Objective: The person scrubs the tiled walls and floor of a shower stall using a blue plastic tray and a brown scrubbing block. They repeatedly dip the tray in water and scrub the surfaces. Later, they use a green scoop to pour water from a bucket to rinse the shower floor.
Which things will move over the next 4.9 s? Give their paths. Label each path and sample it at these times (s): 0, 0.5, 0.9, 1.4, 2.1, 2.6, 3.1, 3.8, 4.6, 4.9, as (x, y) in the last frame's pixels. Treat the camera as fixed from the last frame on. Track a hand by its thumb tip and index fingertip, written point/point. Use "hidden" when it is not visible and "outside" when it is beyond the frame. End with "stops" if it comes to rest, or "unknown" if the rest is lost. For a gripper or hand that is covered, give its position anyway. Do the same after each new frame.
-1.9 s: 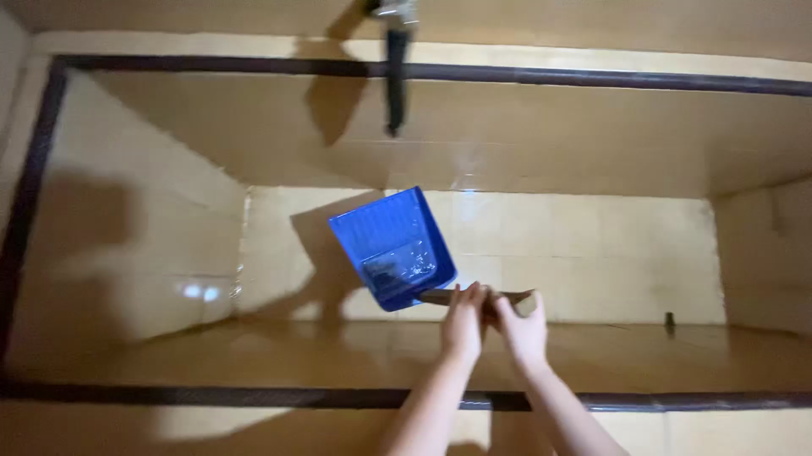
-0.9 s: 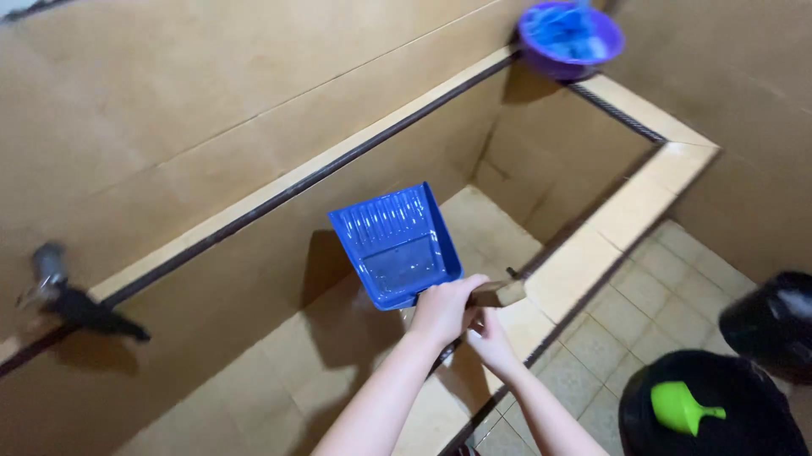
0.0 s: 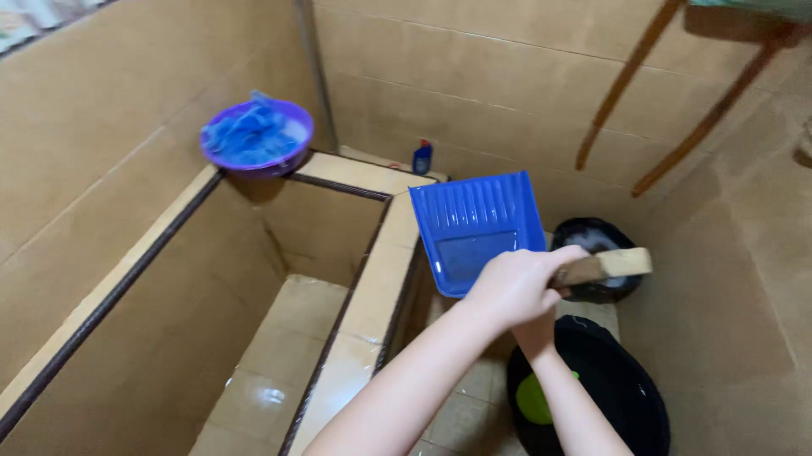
blue dustpan with wooden handle: (478, 241) (564, 259) (571, 205) (552, 189) (425, 193) outside outside outside outside outside
left hand: (558, 293)/(584, 258) (542, 236)/(542, 206) (444, 254)/(426, 252) (430, 247)/(420, 247) (158, 264)/(145, 259) outside outside outside outside outside
right hand: (564, 300)/(554, 282) (540, 292)/(556, 273) (533, 240)/(518, 227) (520, 225)/(504, 213) (358, 262)/(337, 224) outside outside outside outside outside

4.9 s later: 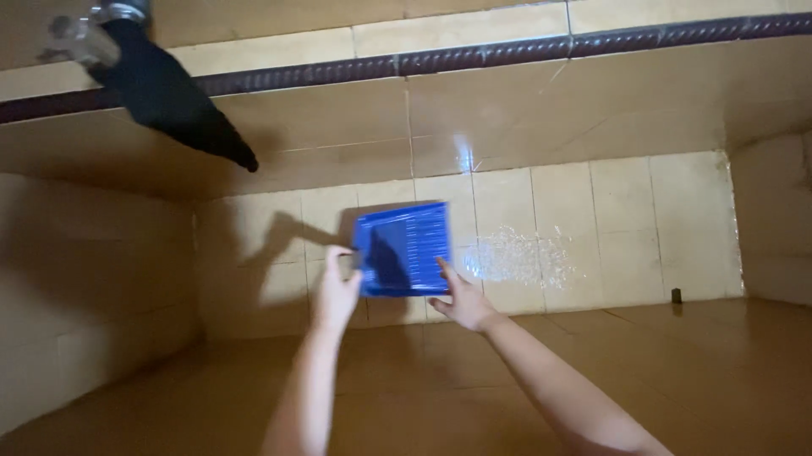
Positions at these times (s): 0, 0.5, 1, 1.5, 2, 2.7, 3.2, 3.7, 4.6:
blue dustpan with wooden handle: (400, 251) (273, 283) (303, 263) (311, 257) (350, 249) (494, 241) (398, 245) (459, 241) (636, 211)
left hand: (361, 272)/(346, 254) (224, 300)/(202, 288) (275, 268)/(256, 252) (247, 282)/(229, 267) (284, 274)/(270, 260) (469, 254)/(456, 235) (362, 260)/(343, 249) (424, 257)/(409, 242) (646, 240)/(630, 229)
right hand: (427, 299)/(439, 252) (551, 320)/(562, 296) (544, 322)/(544, 294) (615, 341)/(612, 309) (618, 348)/(616, 315) (613, 334)/(616, 303) (609, 343)/(610, 312) (472, 331)/(487, 293) (590, 240)/(591, 230)

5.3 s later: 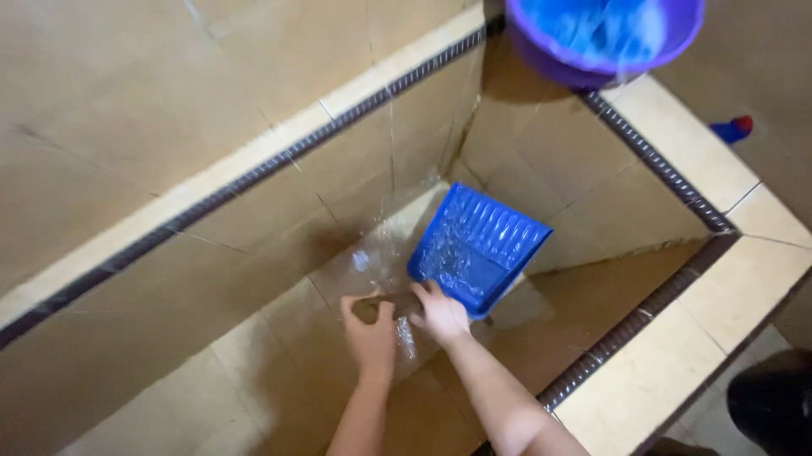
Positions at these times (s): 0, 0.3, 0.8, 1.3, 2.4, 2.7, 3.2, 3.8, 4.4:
blue dustpan with wooden handle: (473, 256) (472, 297) outside hidden outside outside outside (290, 399) (216, 406)
left hand: (389, 300)/(370, 293) (321, 351)/(293, 346) outside unknown
right hand: (416, 318)/(413, 285) (389, 355)/(393, 313) (407, 406)/(402, 365) outside outside outside outside (238, 445)/(224, 422) outside/(191, 436)

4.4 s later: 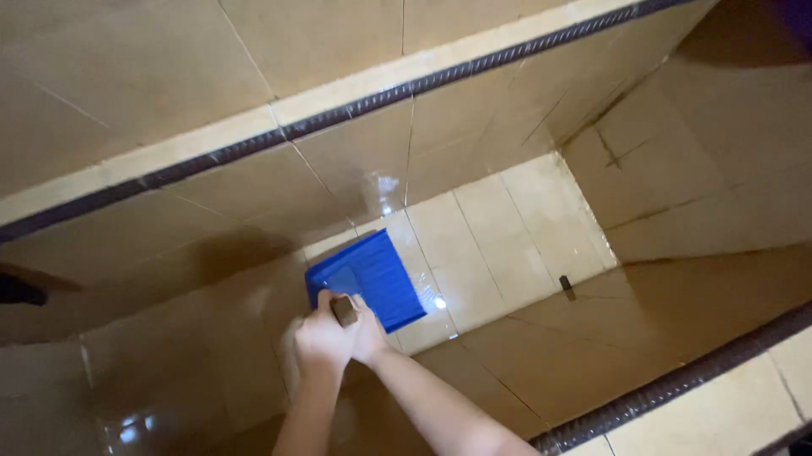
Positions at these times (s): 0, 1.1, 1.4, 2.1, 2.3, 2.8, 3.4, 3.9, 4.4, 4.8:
blue dustpan with wooden handle: (362, 284) (399, 275) (455, 251) (520, 224) (556, 222) (580, 254) (722, 335) hidden outside outside
left hand: (352, 305)/(334, 300) (370, 321)/(345, 308) (448, 278)/(431, 272) (516, 252)/(500, 243) (499, 255)/(487, 249) (520, 233)/(498, 229) (684, 392)/(567, 422) unknown
right hand: (328, 324)/(328, 304) (353, 347)/(353, 311) (427, 298)/(426, 269) (491, 265)/(491, 252) (488, 272)/(485, 247) (488, 272)/(511, 244) (496, 317)/(508, 270) outside outside outside

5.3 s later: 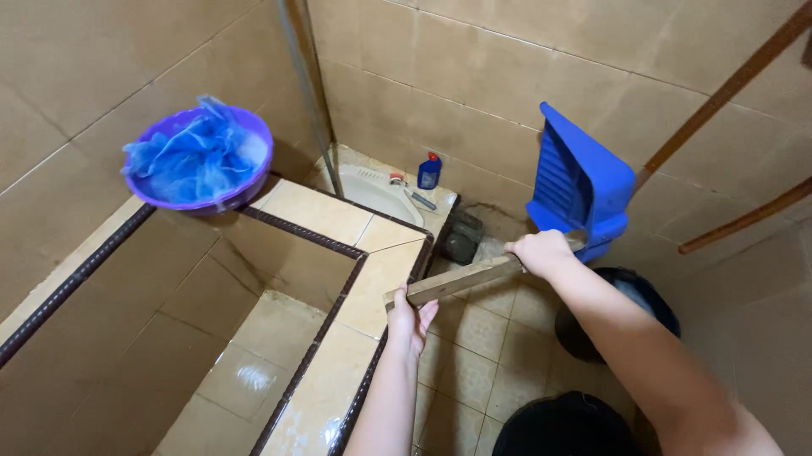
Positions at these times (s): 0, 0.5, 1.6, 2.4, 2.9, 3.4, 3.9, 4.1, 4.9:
blue dustpan with wooden handle: (580, 190) (506, 214) outside outside outside outside outside (182, 420) (197, 378)
left hand: (402, 282)/(417, 288) (223, 311)/(234, 305) outside outside outside outside outside (187, 439)/(176, 443) (162, 451)/(152, 451)
right hand: (524, 262)/(510, 252) (395, 323)/(384, 302) outside outside outside outside outside (216, 428)/(199, 437) (185, 445)/(184, 431)

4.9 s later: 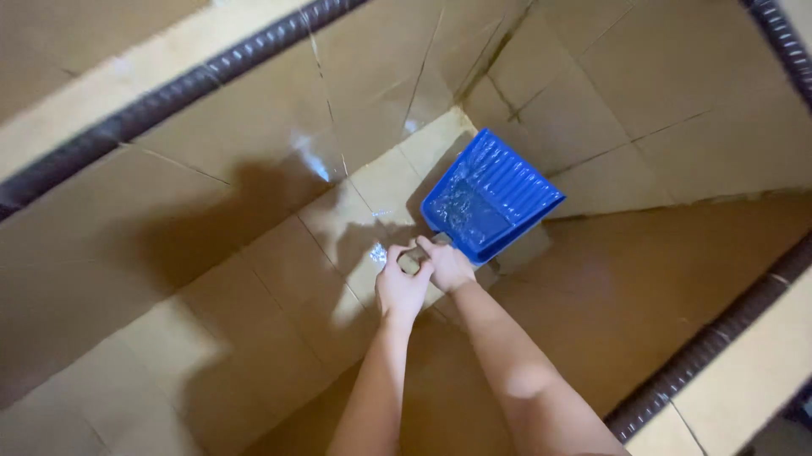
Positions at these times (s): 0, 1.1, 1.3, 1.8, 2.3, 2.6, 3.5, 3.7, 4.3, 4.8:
blue dustpan with wooden handle: (486, 200) outside outside hidden hidden outside outside outside hidden hidden
right hand: (420, 261)/(417, 242) (300, 444)/(300, 388) (391, 440)/(390, 383) outside outside outside outside outside outside outside

